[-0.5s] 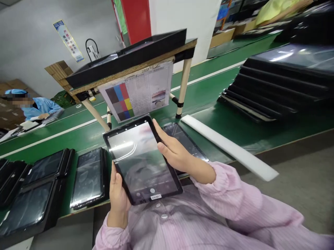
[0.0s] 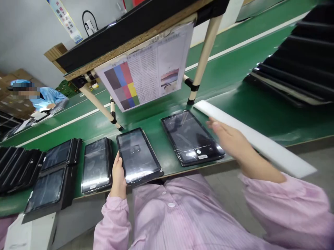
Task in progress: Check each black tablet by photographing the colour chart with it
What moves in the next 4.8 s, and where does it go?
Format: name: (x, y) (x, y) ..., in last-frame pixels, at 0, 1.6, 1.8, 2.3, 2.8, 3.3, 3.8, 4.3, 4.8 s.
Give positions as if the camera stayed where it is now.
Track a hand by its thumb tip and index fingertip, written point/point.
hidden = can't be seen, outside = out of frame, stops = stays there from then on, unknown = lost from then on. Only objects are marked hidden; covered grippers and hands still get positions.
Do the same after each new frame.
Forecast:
black tablet: (191, 137) (146, 122) (144, 123) (144, 120) (145, 122) (167, 135) (194, 139) (190, 139) (190, 139)
left hand: (121, 155)/(120, 151) (159, 156)/(127, 139) (157, 154)/(122, 141) (157, 151)/(122, 140) (136, 154)/(120, 140) (140, 145)/(132, 134) (173, 137)/(171, 137) (140, 160)/(140, 153) (138, 160)/(136, 153)
right hand: (212, 123)/(208, 119) (201, 119)/(168, 121) (184, 119)/(160, 126) (183, 119)/(163, 126) (185, 119)/(160, 124) (210, 113)/(196, 84) (219, 110)/(206, 107) (195, 139)/(186, 133) (209, 137)/(202, 137)

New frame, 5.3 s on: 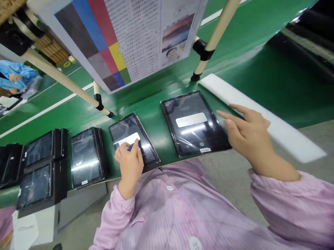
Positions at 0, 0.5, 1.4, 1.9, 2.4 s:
black tablet: (193, 124) (196, 125) (130, 149) (139, 149) (143, 161)
left hand: (136, 149)/(137, 140) (184, 135)/(169, 124) (118, 153)/(113, 145) unknown
right hand: (226, 120)/(217, 114) (219, 111)/(215, 103) (137, 134)/(138, 121) (148, 132)/(145, 130) (154, 153)/(150, 136)

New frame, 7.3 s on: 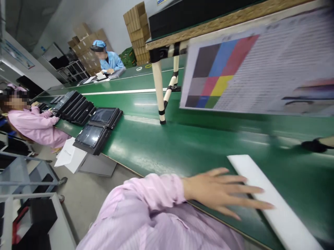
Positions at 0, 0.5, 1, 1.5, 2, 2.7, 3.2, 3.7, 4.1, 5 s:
black tablet: (104, 116) (104, 116) (103, 116) (118, 144) (150, 156) (155, 154) stops
black tablet: (91, 135) (91, 135) (103, 138) (148, 155) (207, 180) stops
white foam strip: (271, 205) (271, 205) (182, 174) (183, 176) (288, 217) outside outside outside outside (333, 237)
large black mat: (100, 128) (101, 127) (108, 128) (130, 151) (173, 168) (176, 167) stops
left hand: (240, 213)/(260, 206) (77, 139)/(77, 141) (87, 150)/(90, 150) (163, 193)/(171, 198) (172, 222)/(178, 218) (174, 136)/(172, 132) (175, 134)/(171, 129) (131, 173)/(139, 170) (134, 175)/(141, 175) (131, 183)/(129, 151)

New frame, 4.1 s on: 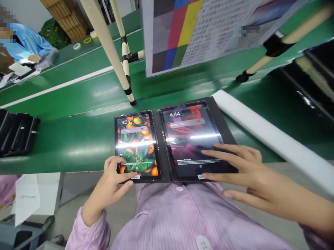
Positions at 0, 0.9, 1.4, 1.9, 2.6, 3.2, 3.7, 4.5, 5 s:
white foam strip: (274, 138) (269, 137) (283, 125) (254, 116) (229, 132) (236, 132) (323, 146) (295, 130) (269, 135)
left hand: (129, 179)/(136, 174) (129, 189)/(110, 154) (140, 175)/(140, 156) (129, 162)/(134, 150) (142, 181)/(144, 169) (137, 187)/(139, 166) (186, 173)/(196, 165) (170, 184)/(178, 174) (155, 181)/(159, 168)
right hand: (219, 188)/(202, 177) (254, 137)/(268, 124) (270, 134)/(289, 122) (267, 137)/(276, 114) (238, 137)/(225, 130) (238, 135)/(223, 130) (309, 146)/(285, 132) (291, 141)/(298, 126) (238, 147)/(251, 124)

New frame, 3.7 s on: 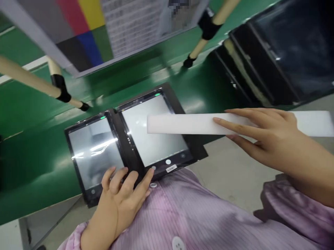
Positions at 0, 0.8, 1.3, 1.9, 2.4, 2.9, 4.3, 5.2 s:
black tablet: (97, 156) (97, 156) (97, 156) (92, 159) (89, 167) (103, 131) (119, 158) (99, 164)
white foam strip: (240, 124) (225, 109) (214, 118) stops
left hand: (144, 185)/(152, 174) (132, 201)/(137, 187) (121, 197)/(121, 184) (61, 190)/(64, 171) (58, 215)/(58, 182) (91, 222)/(64, 188) (73, 212)/(51, 185) (68, 184)/(62, 168)
right hand: (231, 129)/(216, 120) (222, 123)/(225, 108) (186, 139)/(195, 113) (191, 140)/(199, 111) (153, 185)/(139, 151) (262, 149)/(202, 113) unknown

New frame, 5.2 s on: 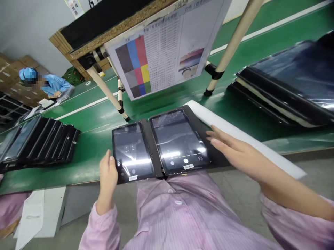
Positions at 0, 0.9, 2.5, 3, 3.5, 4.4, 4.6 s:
black tablet: (133, 152) (128, 161) stops
black tablet: (179, 141) (179, 125) (156, 110) (157, 111) (159, 123) (164, 148) (169, 147)
left hand: (114, 156)/(112, 148) (163, 152)/(140, 133) (175, 151)/(128, 137) (169, 147)/(129, 132) unknown
right hand: (209, 137)/(209, 126) (212, 129)/(212, 102) unknown

